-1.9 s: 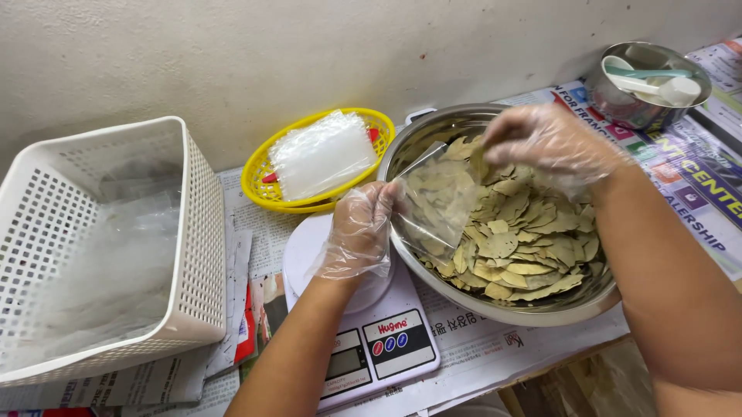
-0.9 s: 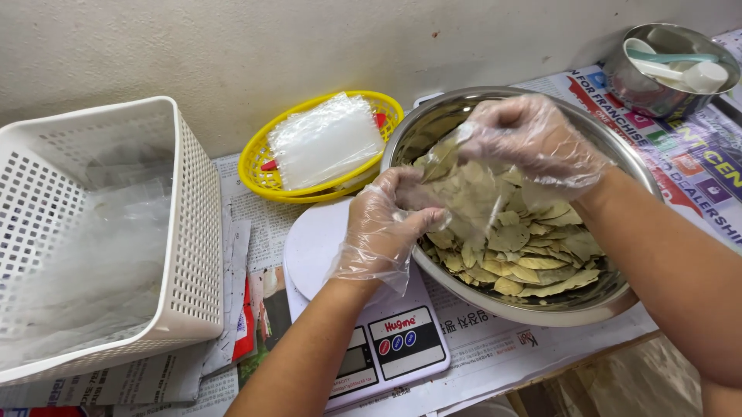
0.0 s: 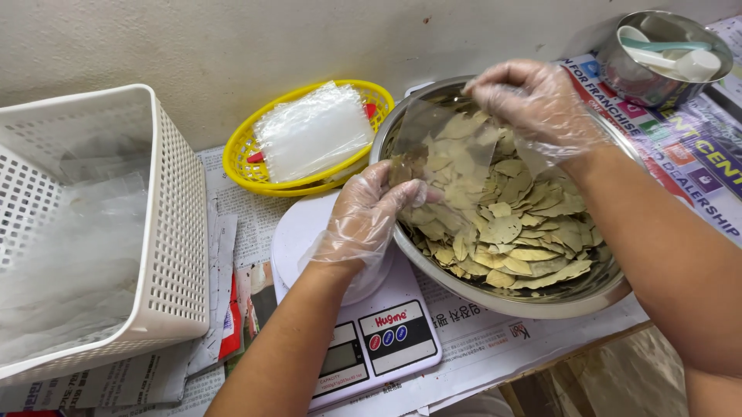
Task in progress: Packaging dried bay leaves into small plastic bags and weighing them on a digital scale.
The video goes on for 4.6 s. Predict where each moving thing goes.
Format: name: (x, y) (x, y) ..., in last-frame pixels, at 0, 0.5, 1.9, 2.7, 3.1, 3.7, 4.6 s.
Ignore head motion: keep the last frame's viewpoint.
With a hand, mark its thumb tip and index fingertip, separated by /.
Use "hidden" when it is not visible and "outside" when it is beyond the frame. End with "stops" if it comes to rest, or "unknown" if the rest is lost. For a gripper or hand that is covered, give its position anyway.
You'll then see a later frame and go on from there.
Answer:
small clear plastic bag: (444, 159) (441, 163) (450, 160) (448, 171) (443, 175) (445, 157) (448, 172)
dried bay leaf: (406, 174) (407, 168) (413, 165) (419, 171) (421, 169) (412, 163) (426, 164)
left hand: (423, 182)/(428, 170) (423, 180)/(427, 180) (427, 181)/(430, 184) (424, 190)/(430, 186) (423, 189)/(430, 183) (419, 173)/(430, 174) (418, 179)/(428, 194)
right hand: (469, 108)/(466, 103) (460, 181)/(452, 165) (465, 161)/(459, 156) (468, 132)/(466, 156) (477, 131)/(474, 163) (473, 152)/(471, 146) (476, 143)/(479, 139)

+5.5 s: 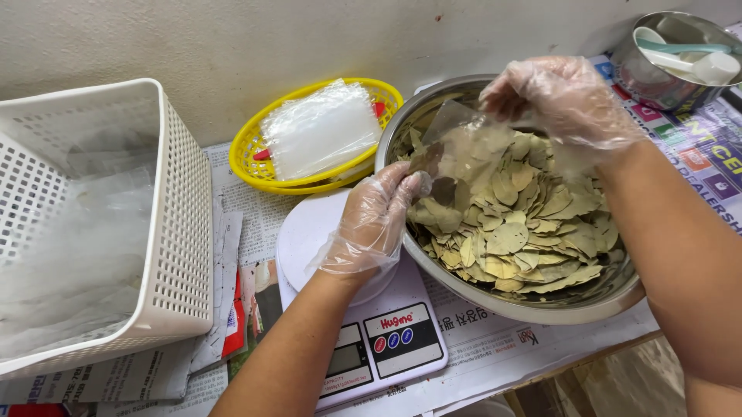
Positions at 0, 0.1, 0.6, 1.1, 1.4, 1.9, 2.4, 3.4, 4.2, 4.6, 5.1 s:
small clear plastic bag: (454, 162) (452, 156) (445, 155) (456, 157) (456, 158) (449, 174) (447, 168) (443, 172) (328, 240) (342, 237) (367, 253)
dried bay leaf: (444, 189) (442, 185) (438, 181) (444, 187) (444, 187) (449, 204) (449, 190) hidden hidden hidden hidden
dried bay leaf: hidden hidden hidden (491, 90) (504, 82) (450, 165) (435, 160) (428, 171) hidden hidden hidden
left hand: (419, 172)/(426, 164) (414, 169)/(419, 162) (424, 165)/(423, 156) (417, 172)/(430, 166) (415, 173)/(428, 163) (422, 179)/(431, 164) (416, 171)/(426, 163) (424, 191)/(430, 172) (334, 235)/(335, 205) (330, 240)/(344, 202) (360, 278)/(378, 226)
right hand: (479, 120)/(477, 126) (485, 118)/(486, 114) (493, 143)/(483, 115) (518, 101)/(518, 75) (524, 88)/(536, 68) (486, 152)/(466, 154) (479, 143)/(473, 126) (473, 140)/(426, 91) (413, 167)/(415, 150) (427, 150)/(424, 150) (414, 132)/(422, 102)

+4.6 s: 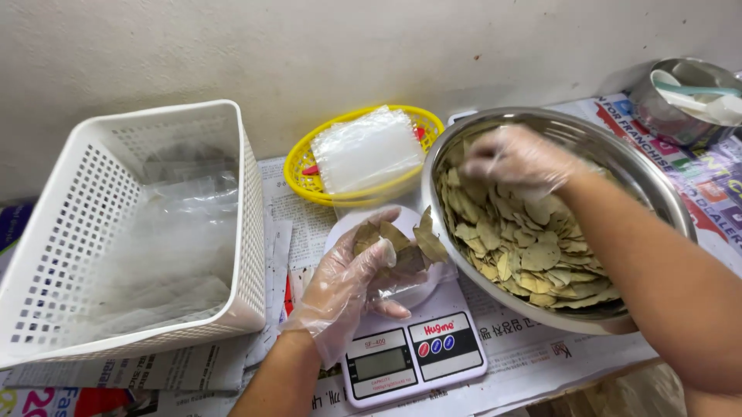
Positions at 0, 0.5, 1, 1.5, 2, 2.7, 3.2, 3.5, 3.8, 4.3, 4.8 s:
small clear plastic bag: (397, 246) (418, 261) (428, 257) (421, 253) (395, 246) (379, 258) (385, 258) (384, 263) (382, 261) (385, 256) (365, 252)
dried bay leaf: hidden (444, 167) (433, 227) (443, 243) (419, 239) (399, 260) hidden hidden hidden hidden hidden
left hand: (390, 247)/(396, 215) (415, 282)/(426, 238) (416, 284)/(427, 251) (409, 274)/(427, 244) (386, 256)/(382, 222) (356, 226)/(316, 174) (396, 289)/(305, 176) (392, 303)/(341, 184) (386, 300)/(341, 185) (385, 300)/(342, 185) (385, 289)/(307, 178)
right hand: (465, 173)/(460, 173) (466, 157)/(474, 133) (448, 210)/(435, 221) (462, 205)/(433, 222) (421, 198)/(383, 161) (411, 183)/(393, 176) (391, 211)/(407, 211) (378, 267)/(390, 202) (378, 280)/(404, 208) (379, 226)/(406, 208) (396, 210)/(389, 197)

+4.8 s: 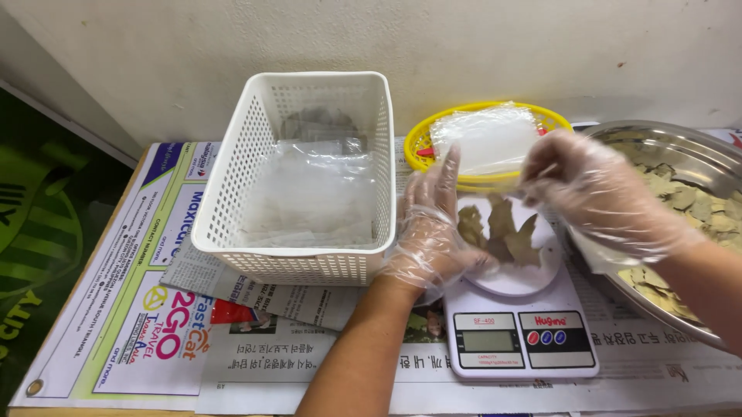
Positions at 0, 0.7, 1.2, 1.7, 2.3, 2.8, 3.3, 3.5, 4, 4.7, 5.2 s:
small clear plastic bag: (501, 222) (435, 37) (323, 124) (312, 127) (315, 132) (326, 134) stops
small clear plastic bag: hidden hidden hidden hidden hidden hidden hidden (477, 131) (477, 136) (508, 137) (646, 156)
left hand: (497, 267)/(449, 149) (468, 182)/(392, 137) (460, 184)/(457, 170) (449, 199)/(457, 200) (452, 182)/(454, 178) (459, 200)/(471, 177) (482, 159)/(474, 135) (477, 161)/(471, 135) (470, 149)/(460, 145) (491, 150)/(489, 148) (605, 156)/(600, 154)
right hand: (527, 192)/(525, 178) (416, 63)/(427, 73) (337, 115)/(327, 115) (356, 164)/(360, 166) (349, 141)/(333, 152) (586, 177)/(579, 177) (662, 256)/(615, 208) (687, 260)/(656, 201) (709, 229)/(671, 185) (675, 206)/(660, 178) (677, 156)/(673, 166)

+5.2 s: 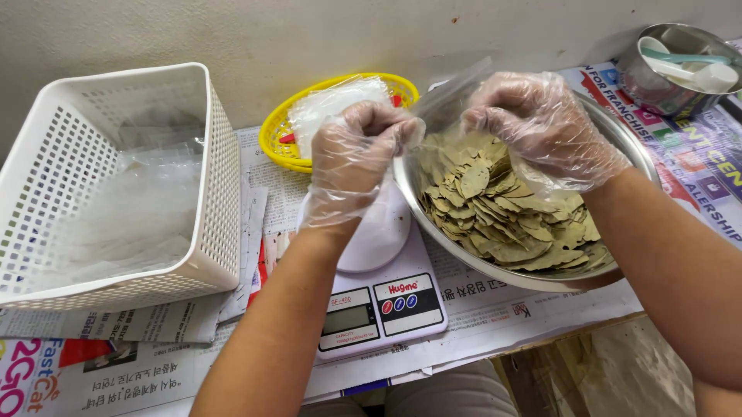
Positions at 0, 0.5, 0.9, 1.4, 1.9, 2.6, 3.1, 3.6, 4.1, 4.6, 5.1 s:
small clear plastic bag: (446, 122) (458, 166) (471, 165) (471, 172) (487, 177) (483, 184) (471, 193) (468, 188) (462, 185) (457, 192) (444, 198)
bunch of dried bay leaves: hidden hidden hidden hidden (521, 139) (483, 149) (456, 167) (465, 171) (450, 162) (443, 169) (433, 192)
left hand: (415, 126)/(408, 125) (425, 144)/(431, 162) (424, 148)/(433, 164) (423, 154)/(433, 168) (439, 163)/(447, 175) (465, 197)/(455, 157) (458, 195)/(445, 167) (451, 210)/(446, 167) (440, 207)/(442, 150) (424, 187)/(438, 152) (407, 181)/(433, 187)
right hand: (468, 119)/(471, 128) (485, 159)/(494, 166) (542, 129)/(525, 158) (543, 179)/(535, 177) (542, 136)/(531, 121) (500, 128)/(505, 104) (481, 187)/(481, 160) (490, 177)/(476, 175) (469, 157)/(449, 151) (491, 176)/(485, 179) (436, 183)/(434, 172)

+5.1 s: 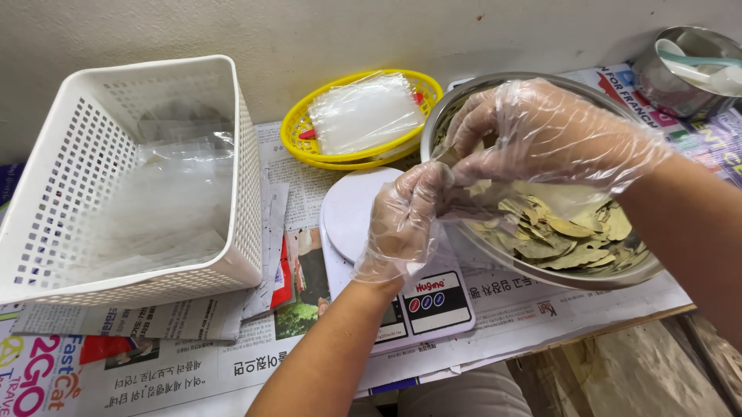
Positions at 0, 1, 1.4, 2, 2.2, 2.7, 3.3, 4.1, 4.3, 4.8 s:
small clear plastic bag: (473, 191) (492, 154) (460, 167) (462, 160) (462, 152) (458, 156) (455, 155) (446, 164) (432, 147) (386, 148)
bunch of dried bay leaves: (461, 185) (483, 160) (452, 167) (458, 163) (458, 163) (454, 169) (453, 168) (442, 177) (423, 162) (396, 170)
left hand: (438, 174)/(460, 181) (461, 208)/(461, 150) (478, 196)/(474, 154) (455, 185)/(474, 156) (437, 169)/(462, 159) (433, 167)/(448, 148) (431, 164)/(455, 146) (440, 170)/(451, 142) (414, 156)/(422, 137) (322, 146)/(319, 136)
right hand: (464, 176)/(462, 165) (499, 139)/(489, 151) (457, 161)/(445, 164) (489, 169)/(489, 173) (497, 158)/(502, 166) (506, 188)/(485, 183) (496, 166)/(483, 165) (491, 153)/(485, 150) (504, 91)/(484, 82) (420, 128)/(403, 113)

